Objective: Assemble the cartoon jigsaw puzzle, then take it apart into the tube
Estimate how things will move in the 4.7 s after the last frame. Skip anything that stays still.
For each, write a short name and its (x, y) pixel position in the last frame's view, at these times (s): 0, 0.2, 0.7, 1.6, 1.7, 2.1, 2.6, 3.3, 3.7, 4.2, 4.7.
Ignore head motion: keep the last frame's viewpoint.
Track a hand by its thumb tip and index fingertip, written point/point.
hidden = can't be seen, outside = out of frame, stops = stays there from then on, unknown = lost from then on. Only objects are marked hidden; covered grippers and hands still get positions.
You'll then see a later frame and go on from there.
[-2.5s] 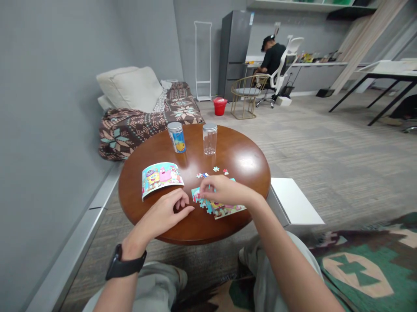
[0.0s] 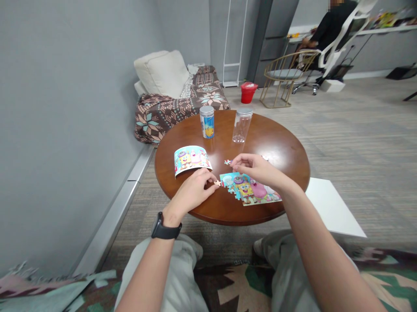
red-edged jigsaw piece: (218, 183) (215, 185) (223, 191) stops
left hand: (218, 185)/(216, 186) (215, 186)/(214, 186) (224, 196)/(224, 194) (225, 192)/(223, 190) (224, 192)/(223, 190) (224, 193)/(227, 193) (224, 192)/(228, 193) (225, 194)/(226, 184) (225, 194)/(228, 184) (224, 193)/(228, 181) (222, 192)/(226, 173)
right hand: (232, 169)/(232, 169) (234, 167)/(233, 167) (236, 164)/(234, 164) (233, 168)/(233, 169) (233, 167)/(233, 169) (233, 167)/(233, 169) (233, 168)/(232, 169) (233, 168)/(232, 169) (242, 154)/(238, 155) (265, 149)/(261, 147) (273, 157)/(264, 156)

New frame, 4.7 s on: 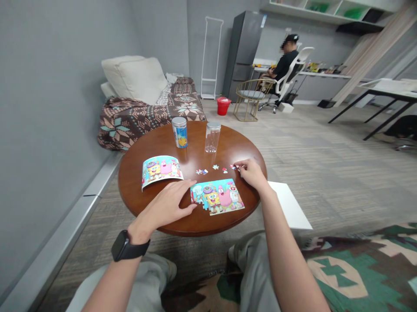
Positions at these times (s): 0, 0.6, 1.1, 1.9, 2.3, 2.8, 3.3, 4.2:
red and white jigsaw piece: (234, 166) (232, 168) (203, 189) (193, 209) stops
left hand: (193, 203)/(197, 183) (194, 201)/(197, 188) (185, 199)/(196, 188) (190, 208)/(190, 204) (194, 214)/(196, 211) (194, 213)/(192, 210) (191, 212)/(193, 209) (192, 205)/(193, 200)
right hand: (240, 167)/(233, 165) (233, 169)/(234, 170) (205, 188)/(204, 189) (199, 201)/(197, 204) (199, 190)/(198, 194) (204, 174)/(204, 177) (205, 175)/(205, 178) (206, 174)/(205, 170)

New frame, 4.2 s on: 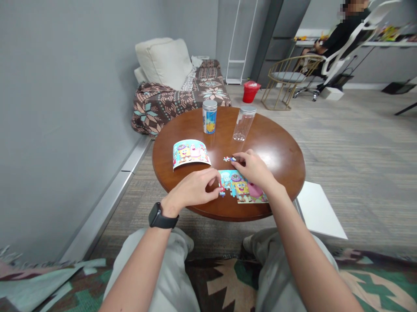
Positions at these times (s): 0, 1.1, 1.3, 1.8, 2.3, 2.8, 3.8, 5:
blue and white corner jigsaw piece: (233, 160) (227, 177) (224, 190) (223, 199) stops
pink and turquoise jigsaw piece: (227, 159) (227, 159) (227, 159) (227, 159) (227, 159) (227, 159) (228, 161) (228, 186)
left hand: (220, 190)/(221, 185) (227, 180)/(225, 179) (224, 193)/(224, 193) (225, 198)/(224, 198) (222, 207)/(225, 208) (221, 176)/(226, 176) (219, 178)/(227, 174) (224, 206)/(227, 186)
right hand: (234, 161)/(232, 157) (227, 178)/(228, 171) (239, 172)/(238, 168) (241, 173)/(237, 171) (240, 173)/(237, 174) (244, 172)/(241, 174) (230, 162)/(228, 162) (231, 185)/(228, 189)

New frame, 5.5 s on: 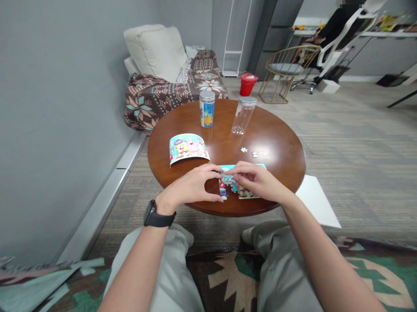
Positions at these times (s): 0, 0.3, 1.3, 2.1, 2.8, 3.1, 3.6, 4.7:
left hand: (224, 202)/(228, 181) (224, 202)/(227, 182) (224, 201)/(228, 181) (224, 201)/(228, 182) (224, 202)/(227, 182) (223, 201)/(227, 182) (223, 201)/(227, 182) (223, 197)/(229, 169)
right hand: (233, 178)/(225, 179) (229, 184)/(232, 183) (231, 185)/(229, 188) (233, 186)/(228, 188) (232, 191)/(225, 189) (232, 191)/(227, 192) (232, 191)/(230, 194) (252, 154)/(253, 154)

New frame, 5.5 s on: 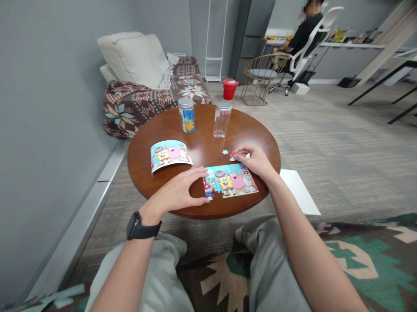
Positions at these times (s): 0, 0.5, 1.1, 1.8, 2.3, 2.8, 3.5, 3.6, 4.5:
red and pale blue jigsaw piece: (232, 158) (215, 191) (215, 196) (215, 196) (215, 196) (215, 196) hidden hidden hidden
left hand: (208, 200)/(210, 175) (209, 202)/(212, 182) (210, 201)/(211, 181) (209, 201)/(211, 181) (209, 201)/(211, 180) (208, 201)/(210, 182) (213, 206)/(219, 183) (213, 205)/(220, 183) (210, 200)/(204, 185)
right hand: (232, 155)/(232, 155) (217, 187)/(211, 190) (217, 189)/(213, 193) (219, 198)/(221, 203) (216, 193)/(222, 201) (225, 153)/(226, 153) (226, 157)/(221, 155) (225, 157)/(220, 155) (221, 161)/(216, 159)

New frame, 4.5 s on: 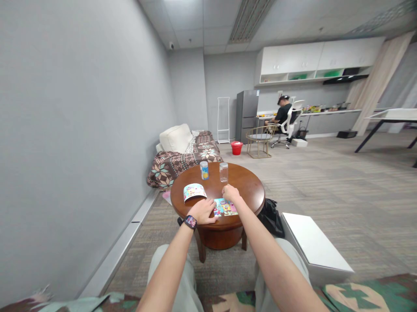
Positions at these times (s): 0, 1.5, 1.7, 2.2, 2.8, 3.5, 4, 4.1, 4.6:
left hand: (218, 219)/(215, 209) (218, 216)/(218, 205) (218, 216)/(218, 204) (213, 203)/(214, 202) (208, 199)/(208, 202) stops
right hand: (225, 196)/(222, 195) (236, 194)/(234, 195) stops

